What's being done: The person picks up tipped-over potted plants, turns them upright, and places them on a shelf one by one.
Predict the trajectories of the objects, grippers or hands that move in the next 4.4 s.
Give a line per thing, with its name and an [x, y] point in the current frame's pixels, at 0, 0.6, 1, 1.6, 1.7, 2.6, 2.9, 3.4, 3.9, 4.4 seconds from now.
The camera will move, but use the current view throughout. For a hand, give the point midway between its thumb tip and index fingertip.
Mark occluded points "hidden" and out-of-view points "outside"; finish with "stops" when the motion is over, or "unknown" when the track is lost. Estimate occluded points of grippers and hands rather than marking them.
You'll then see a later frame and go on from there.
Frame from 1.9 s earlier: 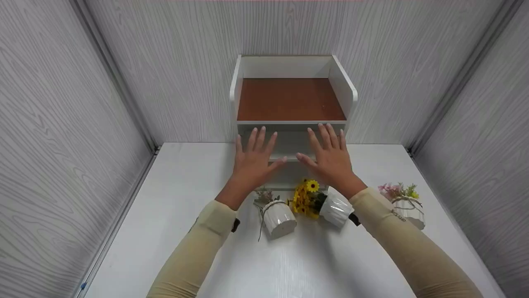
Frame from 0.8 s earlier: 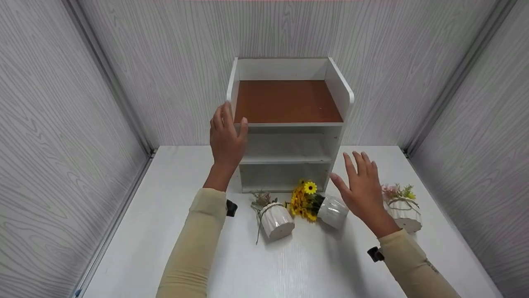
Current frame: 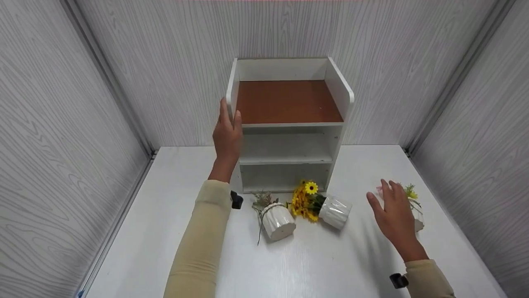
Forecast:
white pot with pink and yellow flowers: [412, 209] [412, 209] [403, 208] [403, 208] [403, 207] [382, 202] [381, 202] [385, 206] [387, 212] [387, 212]

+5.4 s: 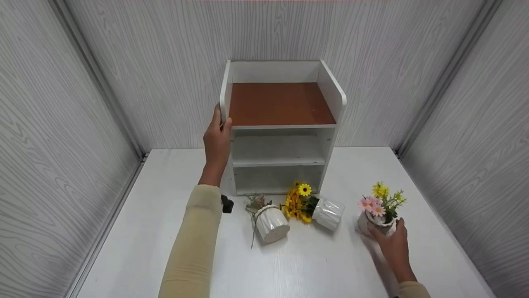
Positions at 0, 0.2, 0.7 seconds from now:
right hand: [382, 217] [381, 213] [374, 207]

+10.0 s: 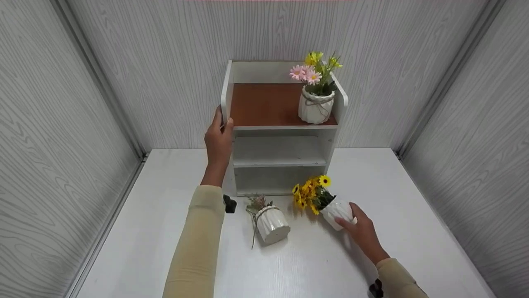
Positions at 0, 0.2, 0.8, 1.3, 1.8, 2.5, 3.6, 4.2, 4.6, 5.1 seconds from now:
white pot with yellow sunflowers: [326, 202] [327, 202] [335, 206] [350, 212] [354, 213] [347, 210] [347, 210] [345, 209] [341, 200] [328, 181]
right hand: [338, 206] [340, 207] [348, 213] [355, 220] [352, 219] [344, 216] [346, 210] [346, 210] [340, 201] [326, 183]

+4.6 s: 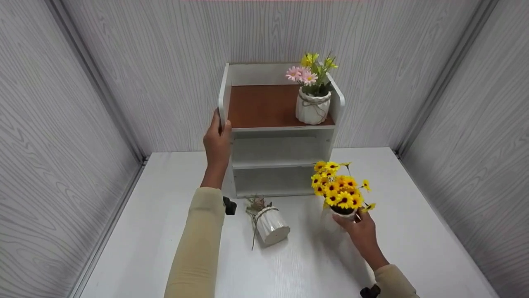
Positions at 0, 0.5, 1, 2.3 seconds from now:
white pot with yellow sunflowers: [340, 199] [326, 181] [298, 154] [271, 96]
right hand: [339, 201] [325, 183] [297, 158] [268, 104]

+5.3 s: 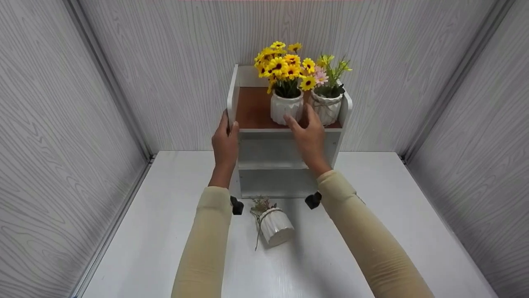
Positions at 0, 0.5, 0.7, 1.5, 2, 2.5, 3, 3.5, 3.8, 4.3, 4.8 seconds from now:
white pot with small pale pink flowers and twine: [273, 221] [273, 221] [273, 221] [273, 221] [272, 221] [270, 220] [270, 219] [276, 218] [281, 219] [285, 223] [288, 229]
right hand: [292, 106] [287, 146] [287, 163] [276, 212] [275, 218] [274, 216] [271, 217] [278, 215] [282, 218] [287, 224] [292, 230]

